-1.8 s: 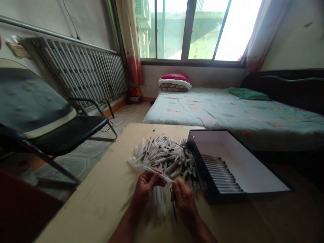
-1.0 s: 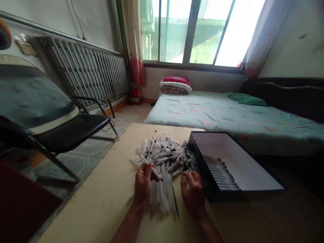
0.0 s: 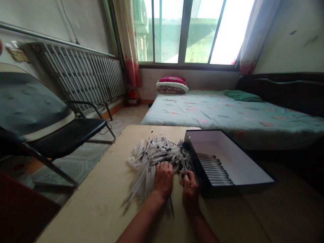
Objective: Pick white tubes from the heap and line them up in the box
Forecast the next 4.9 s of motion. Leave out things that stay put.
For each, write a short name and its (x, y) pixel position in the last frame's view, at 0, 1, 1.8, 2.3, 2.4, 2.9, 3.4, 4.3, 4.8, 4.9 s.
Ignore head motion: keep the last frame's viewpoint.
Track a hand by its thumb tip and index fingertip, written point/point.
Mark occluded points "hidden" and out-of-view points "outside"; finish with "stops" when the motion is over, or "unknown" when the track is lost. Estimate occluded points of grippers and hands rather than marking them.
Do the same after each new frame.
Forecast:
white translucent pen tube: (184, 165) (158, 180) (156, 179) (199, 146) (206, 140) hidden hidden hidden hidden hidden
thin dark ink refill: (172, 204) (172, 204) (172, 204) (172, 204) (172, 204) (172, 204) (172, 204) (170, 195) (174, 188) (176, 183)
left hand: (171, 172)/(175, 172) (148, 169)/(150, 171) (152, 170)/(153, 172) (136, 167)/(139, 164) (134, 167)/(136, 164) (134, 168)/(136, 165) (133, 168)/(135, 165) (147, 174)/(148, 170) (153, 178)/(155, 174) (155, 179)/(158, 177)
right hand: (186, 175)/(182, 175) (165, 190)/(161, 189) (162, 186)/(159, 197) unknown

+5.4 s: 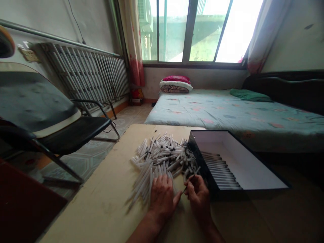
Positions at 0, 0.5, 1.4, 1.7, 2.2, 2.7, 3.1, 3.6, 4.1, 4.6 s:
white translucent pen tube: hidden hidden (160, 177) (158, 176) (152, 174) (154, 174) (157, 175) stops
thin dark ink refill: (191, 180) (197, 178) (190, 190) (175, 180) hidden hidden hidden hidden hidden hidden
left hand: (180, 191)/(173, 186) (175, 182)/(174, 183) (162, 175)/(160, 177) (156, 176)/(156, 174) (152, 174)/(152, 172) (155, 172)/(154, 173) (159, 174)/(158, 174) (162, 176)/(160, 175) stops
right hand: (189, 182)/(189, 182) (194, 179)/(192, 182) (187, 190)/(184, 189) (190, 192)/(188, 182) (175, 189)/(171, 187) (176, 184)/(174, 183) (176, 184)/(175, 182) (178, 183)/(176, 192) (177, 184)/(176, 193) (176, 185)/(174, 188)

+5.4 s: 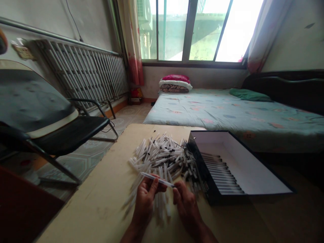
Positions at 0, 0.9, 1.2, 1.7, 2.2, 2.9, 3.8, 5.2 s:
white translucent pen tube: (158, 180) (159, 181) (163, 183) (187, 170) (185, 176) (163, 185) (162, 187) hidden
left hand: (159, 179)/(158, 178) (161, 181)/(160, 179) (166, 185)/(165, 183) (167, 210)/(176, 210) (168, 185)/(170, 182) (155, 176)/(155, 170) (157, 177)/(159, 176) (149, 180)/(147, 171)
right hand: (175, 189)/(173, 194) (176, 189)/(175, 201) (173, 192)/(171, 182) (189, 182)/(185, 182) (188, 186)/(184, 185) (170, 198)/(166, 202) (167, 198)/(164, 210) (211, 151)/(207, 153)

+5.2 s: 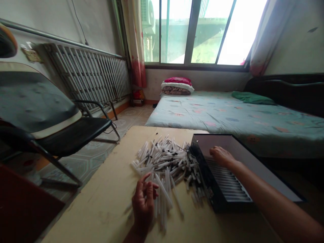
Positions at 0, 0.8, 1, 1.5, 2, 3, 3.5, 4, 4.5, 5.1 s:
white translucent pen tube: hidden hidden hidden hidden hidden (156, 183) (145, 179) (145, 178) (145, 179) (154, 183)
thin dark ink refill: hidden hidden hidden hidden hidden hidden hidden (187, 186) (172, 189) hidden
left hand: (152, 184)/(150, 175) (152, 183)/(150, 175) (152, 183)/(150, 176) (152, 183)/(150, 176) (152, 184)/(150, 176) (163, 188)/(164, 189) (149, 178)/(151, 183) (148, 177)/(148, 178) (148, 179)/(147, 178) (155, 182)/(155, 181)
right hand: (214, 155)/(211, 156) (210, 156)/(208, 158) (209, 153)/(207, 153) (204, 157)/(205, 155) (206, 145)/(203, 145) (168, 195)/(169, 200) (189, 164)/(185, 165) (195, 191)/(193, 187) (189, 199)/(188, 194) (181, 192)/(178, 187)

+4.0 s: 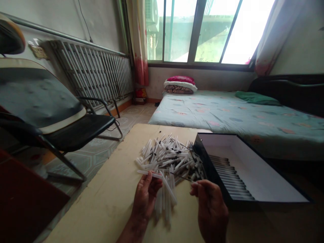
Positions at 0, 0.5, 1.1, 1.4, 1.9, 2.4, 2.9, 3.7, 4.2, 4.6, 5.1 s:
white translucent pen tube: (150, 173) (151, 174) (159, 179) (155, 176) (154, 175) (157, 177) (159, 178) stops
thin dark ink refill: (193, 182) (178, 185) hidden hidden hidden hidden hidden hidden hidden hidden hidden
left hand: (154, 173)/(153, 173) (153, 174)/(152, 174) (161, 178)/(160, 177) (157, 177)/(157, 175) (158, 175)/(158, 174) (162, 178)/(161, 177) (163, 179)/(163, 178) (168, 182)/(168, 181) stops
right hand: (201, 187)/(199, 184) (196, 195)/(194, 191) (187, 188)/(183, 183) (185, 173)/(184, 174) (182, 175)/(181, 175) (180, 188)/(176, 184) (177, 190)/(177, 187) (181, 186)/(179, 194) (180, 189)/(178, 200) (181, 188)/(178, 199) (180, 189)/(177, 191)

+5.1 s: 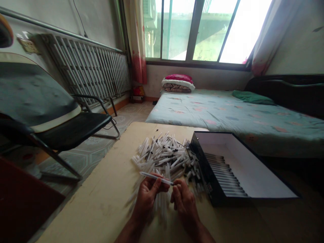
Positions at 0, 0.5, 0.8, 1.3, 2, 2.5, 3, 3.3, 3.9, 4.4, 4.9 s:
white translucent pen tube: (157, 178) (157, 179) (158, 180) (149, 174) (200, 173) (205, 172) (203, 173) (187, 174) (172, 185) (170, 186) (168, 185)
left hand: (162, 180)/(162, 179) (162, 180)/(162, 179) (164, 181)/(163, 180) (154, 175)/(154, 175) (174, 192)/(179, 193) (188, 184)/(190, 182) (182, 183)/(186, 179) (172, 179)/(175, 177) (161, 178)/(163, 174) (158, 175)/(158, 175) (161, 175)/(162, 173)
right hand: (175, 187)/(172, 190) (175, 187)/(172, 191) (176, 187)/(174, 198) (188, 179)/(185, 182) (198, 184)/(195, 184) (203, 184)/(198, 183) (203, 185)/(197, 185) (193, 187)/(187, 181) (180, 194)/(176, 195) (178, 196)/(175, 198) (174, 197)/(171, 199)

